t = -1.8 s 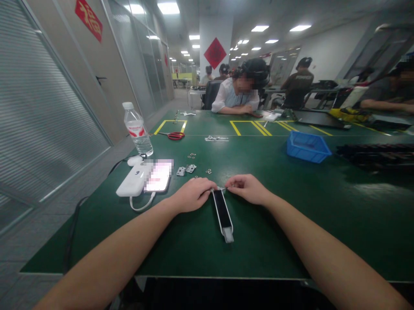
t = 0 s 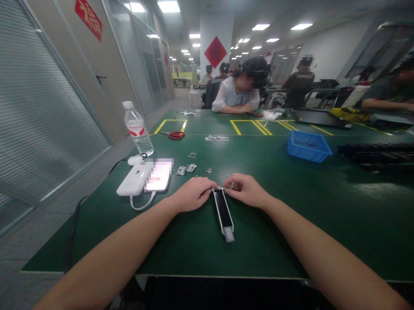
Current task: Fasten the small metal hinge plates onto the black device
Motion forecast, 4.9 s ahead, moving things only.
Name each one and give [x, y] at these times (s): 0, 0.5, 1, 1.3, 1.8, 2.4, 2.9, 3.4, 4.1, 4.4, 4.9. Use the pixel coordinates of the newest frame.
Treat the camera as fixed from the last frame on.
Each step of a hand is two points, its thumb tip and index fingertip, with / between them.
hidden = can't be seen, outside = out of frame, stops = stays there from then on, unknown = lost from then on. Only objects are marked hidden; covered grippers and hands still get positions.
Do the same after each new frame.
left hand: [209, 192]/[217, 192] [211, 193]/[218, 191] [204, 193]/[215, 184] [200, 187]/[211, 179] [201, 190]/[214, 183] [202, 191]/[215, 186] [201, 191]/[216, 187] [214, 192]/[218, 188] [217, 192]/[217, 192] [216, 190]/[215, 190] [206, 193]/[206, 192]
right hand: [227, 191]/[225, 190] [230, 188]/[226, 187] [232, 188]/[228, 187] [232, 188]/[230, 188] [233, 188]/[232, 189] [233, 189]/[233, 189] [233, 189]/[228, 185] [228, 185]/[227, 175] [219, 193]/[219, 181] [222, 190]/[221, 183] [230, 190]/[227, 189]

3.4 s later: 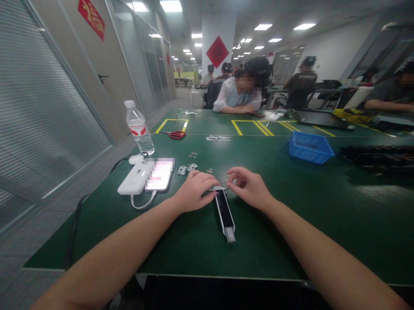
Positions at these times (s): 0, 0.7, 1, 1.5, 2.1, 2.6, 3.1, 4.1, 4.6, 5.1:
left hand: [214, 192]/[219, 188] [218, 192]/[218, 192] [216, 190]/[216, 190] [206, 193]/[207, 192] [208, 193]/[208, 192] [210, 193]/[210, 193] [212, 193]/[209, 193] [213, 197]/[215, 175] [215, 199]/[211, 164] [210, 195]/[211, 167]
right hand: [228, 185]/[228, 176] [220, 193]/[220, 181] [223, 190]/[222, 183] [230, 190]/[228, 190] stops

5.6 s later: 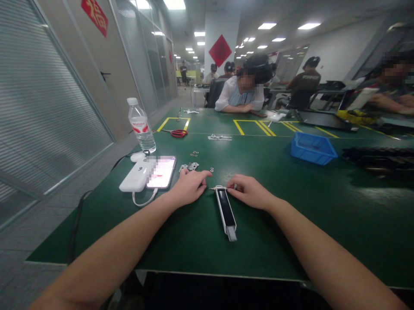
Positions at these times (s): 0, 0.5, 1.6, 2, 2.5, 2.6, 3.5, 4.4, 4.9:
left hand: [203, 186]/[211, 178] [205, 187]/[206, 184] [207, 183]/[209, 177] [216, 186]/[215, 177] [217, 188]/[216, 183] [214, 188]/[214, 186] [210, 190]/[212, 190] stops
right hand: [229, 190]/[228, 192] [229, 190]/[228, 191] [227, 188]/[223, 185] [220, 192]/[217, 189] [225, 189]/[223, 188] [228, 189]/[227, 188] [230, 190]/[227, 188] [226, 191]/[223, 190] [229, 190]/[227, 190]

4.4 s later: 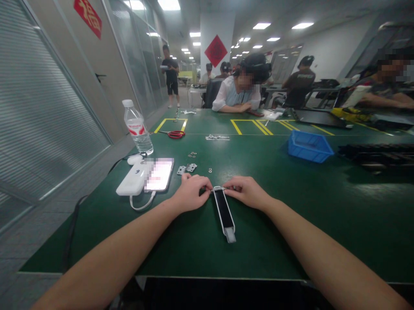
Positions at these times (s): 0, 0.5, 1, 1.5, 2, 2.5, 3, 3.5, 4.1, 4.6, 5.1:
left hand: [209, 192]/[210, 191] [208, 192]/[211, 191] [204, 181]/[210, 173] [206, 183]/[213, 171] [204, 184]/[211, 176] [204, 184]/[210, 182] [205, 184]/[209, 186] [206, 186]/[213, 185] [205, 189]/[214, 187] [207, 191]/[213, 189] [209, 190]/[213, 189]

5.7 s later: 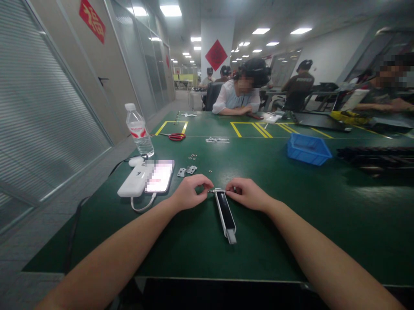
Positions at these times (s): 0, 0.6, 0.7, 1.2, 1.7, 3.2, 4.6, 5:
left hand: [206, 190]/[212, 190] [210, 192]/[213, 191] [210, 192]/[213, 191] [211, 193]/[216, 191] [207, 183]/[213, 172] [218, 187]/[213, 179] [210, 194]/[212, 192] [210, 194]/[213, 193]
right hand: [228, 193]/[226, 194] [228, 193]/[227, 194] [228, 193]/[227, 194] [227, 193]/[227, 194] [228, 193]/[226, 194] [221, 192]/[219, 188] [229, 193]/[227, 192] [228, 193]/[227, 191]

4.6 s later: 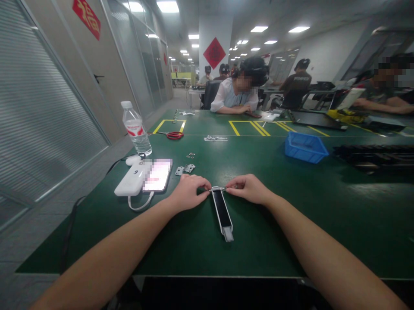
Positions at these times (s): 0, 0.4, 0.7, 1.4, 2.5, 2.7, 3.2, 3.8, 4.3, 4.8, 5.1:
small metal hinge plate: [179, 171] [179, 171] [179, 171] [179, 171] [182, 172] [183, 175] [189, 181] [200, 190] stops
left hand: [208, 192]/[211, 191] [208, 192]/[211, 191] [209, 192]/[211, 191] [209, 193]/[211, 191] [182, 176]/[186, 168] [184, 177]/[186, 170] [197, 188]/[194, 180] [206, 198]/[209, 184] [207, 196]/[209, 191] stops

